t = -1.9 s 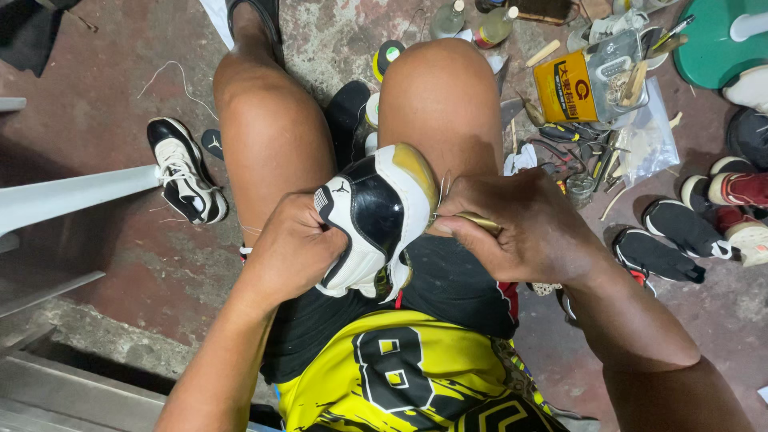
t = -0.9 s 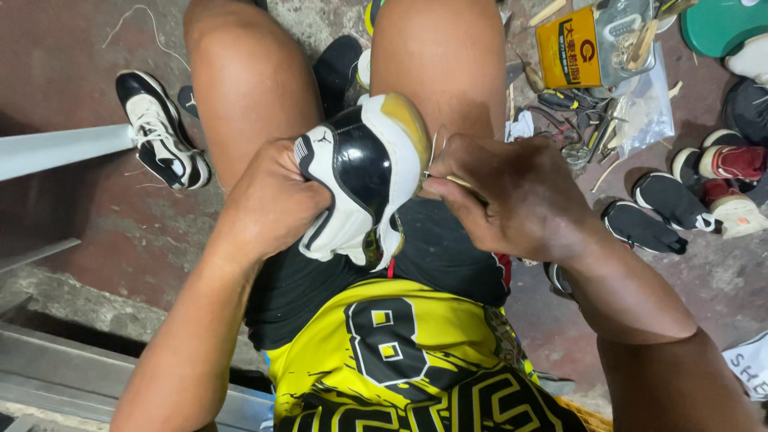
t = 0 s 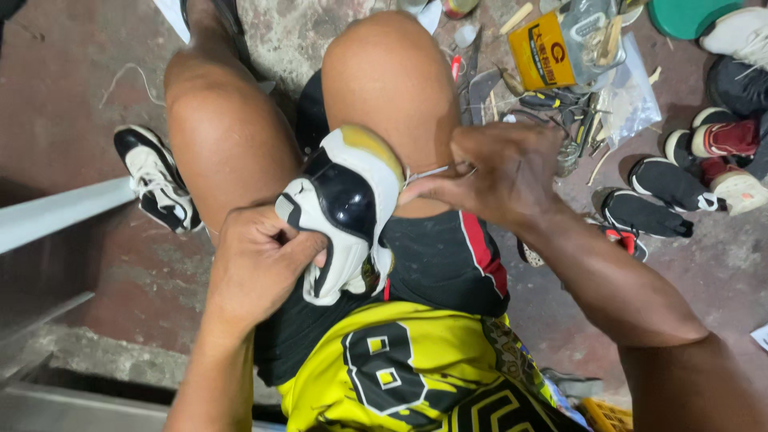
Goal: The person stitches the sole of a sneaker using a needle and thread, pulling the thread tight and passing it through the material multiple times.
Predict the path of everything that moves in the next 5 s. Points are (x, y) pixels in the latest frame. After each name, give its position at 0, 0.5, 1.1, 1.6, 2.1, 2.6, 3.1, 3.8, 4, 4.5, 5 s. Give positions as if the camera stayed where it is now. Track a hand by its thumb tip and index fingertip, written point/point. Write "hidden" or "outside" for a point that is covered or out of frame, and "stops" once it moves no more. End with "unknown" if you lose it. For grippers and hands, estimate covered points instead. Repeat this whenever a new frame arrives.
black and white sneaker: (341, 216) (311, 191) (311, 191) (311, 191) (311, 191) (311, 191) (311, 191) (300, 217) (297, 217) (296, 211) (321, 220)
brass-handled stitching awl: (451, 169) (512, 171) (475, 182) hidden hidden hidden hidden (388, 172) (393, 181) (393, 166) (425, 192)
white stitching thread: (420, 175) (426, 180) (427, 173) (474, 206) (443, 159) (424, 196) (399, 180) (375, 174) (241, 234) (193, 169) (388, 192)
left hand: (319, 238)/(315, 250) (253, 222)/(239, 214) (415, 206)/(412, 194) (392, 219)/(396, 154) (424, 233)/(397, 147) (424, 235)/(379, 128) (324, 229)/(339, 204) (275, 221)/(254, 255) (211, 241)/(191, 281) (199, 219)/(168, 197) (276, 228)/(267, 232)
right hand: (403, 195)/(472, 175) (469, 178)/(522, 175) (429, 206)/(486, 185) (545, 262)/(542, 252) (467, 140)/(466, 130) (684, 92)/(674, 76) (441, 178)/(425, 145) (342, 209)/(359, 136) (345, 212)/(360, 138) (355, 213)/(370, 122) (384, 249)/(385, 124)

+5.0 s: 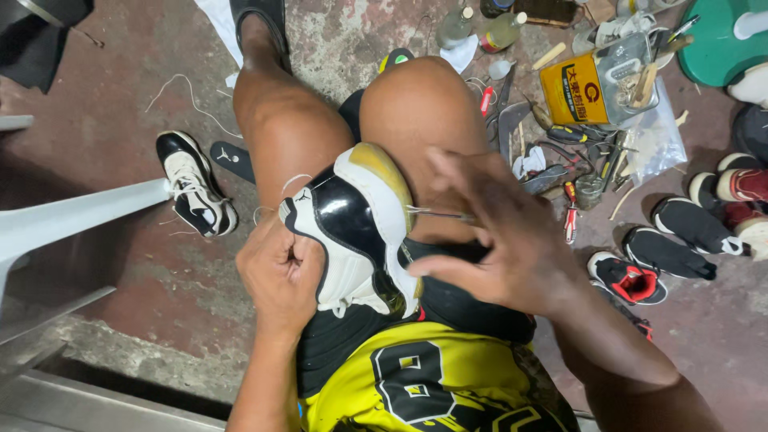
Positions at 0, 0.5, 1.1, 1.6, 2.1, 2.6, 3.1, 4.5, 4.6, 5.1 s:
black and white sneaker: (356, 233) (353, 224) (353, 229) (345, 222) (353, 221) (354, 223) (351, 229) (363, 238) (370, 245) (387, 249)
brass-handled stitching awl: (463, 217) (489, 199) (417, 206) (444, 216) (468, 224) (452, 217) hidden (494, 188) (502, 199) (525, 219)
white stitching thread: (422, 211) (429, 199) (468, 153) (450, 172) (466, 159) (466, 159) hidden (271, 245) (267, 253) (358, 248)
left hand: (311, 235)/(302, 239) (306, 244)/(300, 246) (319, 237)/(306, 263) (362, 245)/(332, 248) (353, 245)/(351, 238) (357, 253)/(348, 251) (362, 256)/(348, 262) (201, 265)/(215, 273) (165, 267)/(166, 269) (333, 264)/(319, 262)
right hand: (416, 267)/(432, 150) (444, 208)/(461, 207) (378, 202)/(394, 207) (520, 131)/(496, 133) (437, 213)/(414, 191) (452, 223)/(419, 190) (448, 225)/(424, 196) (462, 191)/(464, 182) (456, 190)/(462, 186) (470, 198)/(473, 196)

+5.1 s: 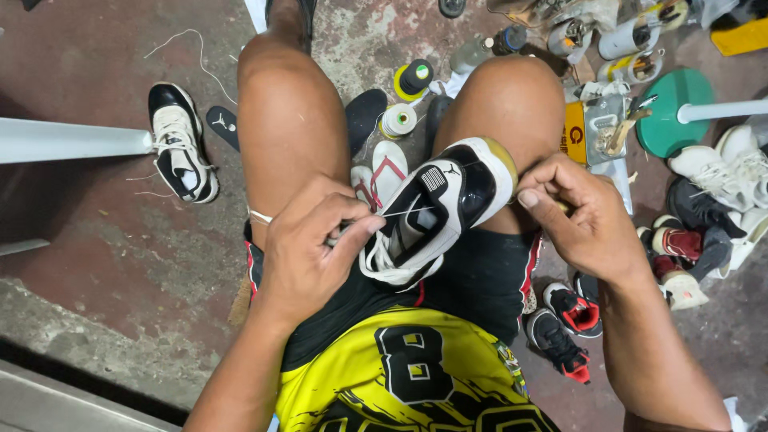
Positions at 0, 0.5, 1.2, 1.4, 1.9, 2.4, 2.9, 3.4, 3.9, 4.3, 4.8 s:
black and white sneaker: (440, 211) (440, 206) (429, 207) (425, 210) (414, 204) (416, 206) (413, 203) (439, 161) stops
brass-handled stitching awl: (557, 205) (539, 205) (529, 210) (525, 210) (490, 192) (490, 189) (549, 181) (616, 192) (509, 215) (604, 218) (588, 157)
white stitching thread: (402, 212) (409, 209) (487, 193) (478, 204) (479, 197) (480, 190) (482, 189) (530, 186) (488, 182) (520, 210) (483, 186)
left hand: (376, 224)/(362, 221) (395, 206)/(398, 208) (397, 206)/(405, 205) (385, 218)/(399, 216) (373, 209)/(372, 214) (381, 218)/(374, 222) (373, 209)/(375, 200) (495, 225)/(499, 202) (481, 184)/(483, 177) (479, 207)/(523, 144) (494, 233)/(520, 120)
right hand: (510, 183)/(512, 182) (505, 208)/(510, 199) (492, 212)/(506, 209) (491, 212)/(504, 206) (487, 207)/(508, 199) (476, 207)/(511, 197) (503, 187)/(549, 182) (486, 145)/(575, 151) (465, 226)/(483, 184) (543, 219)/(547, 220) (573, 156)/(575, 159)

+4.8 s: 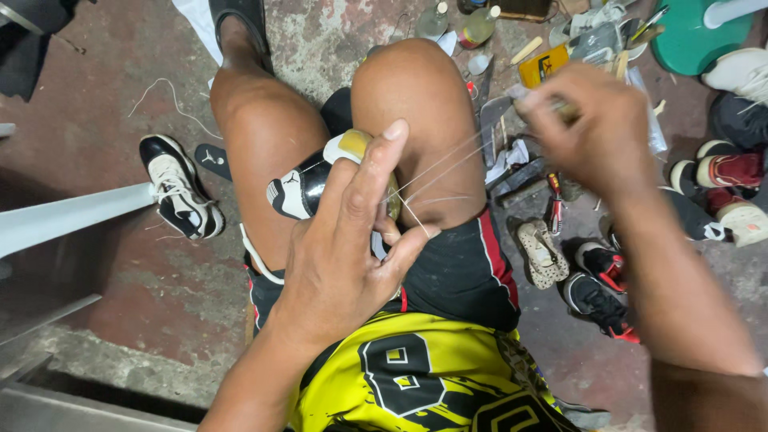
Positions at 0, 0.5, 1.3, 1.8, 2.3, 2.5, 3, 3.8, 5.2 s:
black and white sneaker: (324, 190) (324, 190) (339, 217) (331, 215) (317, 224) (317, 221) (329, 219) (350, 218) (339, 221)
brass-handled stitching awl: (559, 110) (521, 130) (444, 171) (430, 168) (402, 181) (401, 183) (408, 186) (433, 183) (461, 144)
white stitching thread: (438, 174) (429, 180) (434, 168) (417, 162) (280, 239) (279, 240) (248, 255) (403, 187) (402, 161)
left hand: (429, 238)/(389, 127) (430, 225)/(385, 111) (299, 245)/(277, 201) (296, 219)/(292, 220) (239, 243)/(218, 290) (235, 248)/(212, 292) (179, 256)/(167, 293) (305, 224)/(296, 244) (359, 255)/(319, 227)
right hand: (541, 113)/(545, 115) (636, 136)/(629, 131) (413, 204)/(425, 139) (385, 204)/(397, 135) (357, 215)/(365, 137) (357, 218)/(358, 136) (363, 219)/(364, 135) (394, 235)/(408, 134) (463, 107)/(442, 130)

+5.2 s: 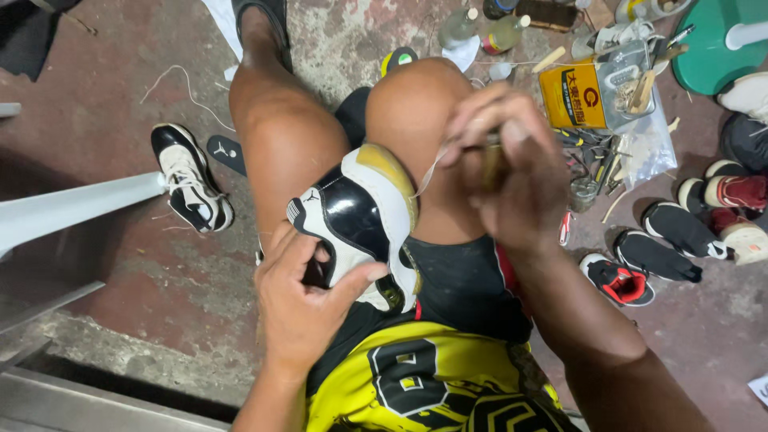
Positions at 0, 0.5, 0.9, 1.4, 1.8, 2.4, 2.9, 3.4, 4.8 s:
black and white sneaker: (360, 228) (364, 226) (362, 223) (364, 228) (365, 234) (357, 240) (396, 231) (421, 232) (401, 224)
brass-handled stitching awl: (492, 162) (490, 222) (491, 223) (483, 212) (475, 202) (493, 201) (507, 199) (538, 232) (511, 239)
white stitching thread: (430, 174) (441, 127) (441, 127) (441, 127) (441, 127) (441, 127) (271, 244) (371, 237) (486, 147)
left hand: (376, 263)/(337, 232) (369, 242)/(361, 228) (370, 244)/(358, 229) (378, 254)/(360, 244) (376, 258)/(355, 253) (375, 259)/(365, 254) (185, 261)/(197, 267) (364, 257)/(343, 243) (374, 238)/(394, 235)
right hand: (498, 125)/(474, 146) (454, 210)/(434, 184) (459, 211)/(431, 182) (473, 218)/(452, 203) (450, 210)/(434, 196) (401, 214)/(423, 211) (475, 204)/(476, 201) (484, 213)/(489, 210) (467, 244)/(483, 232)

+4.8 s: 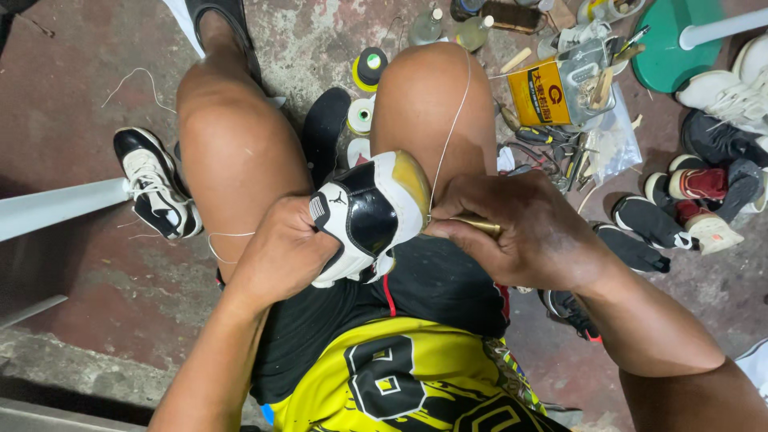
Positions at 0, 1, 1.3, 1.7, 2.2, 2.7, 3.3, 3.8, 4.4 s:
black and white sneaker: (370, 218) (369, 212) (368, 211) (356, 213) (329, 197) stops
brass-handled stitching awl: (475, 224) (438, 195) (463, 190) (523, 160) (501, 209) (460, 189) (472, 176) (477, 181) (484, 188)
white stitching thread: (449, 138) (429, 128) (435, 139) (450, 176) (424, 199) (412, 200) (413, 187) (429, 189) (438, 190)
left hand: (343, 234)/(364, 230) (342, 236)/(336, 251) (343, 236)/(336, 246) (313, 235)/(311, 218) (411, 240)/(394, 227) (361, 212)/(364, 161) (424, 245)/(385, 125) (423, 239)/(376, 121) (313, 226)/(296, 177)
right hand: (434, 232)/(448, 219) (416, 215)/(471, 201) (419, 208)/(492, 197) (477, 178)/(553, 173) (454, 222)/(516, 209) (416, 219)/(417, 188) (441, 159)/(453, 157) (680, 116)/(673, 109) (472, 198)/(465, 160)

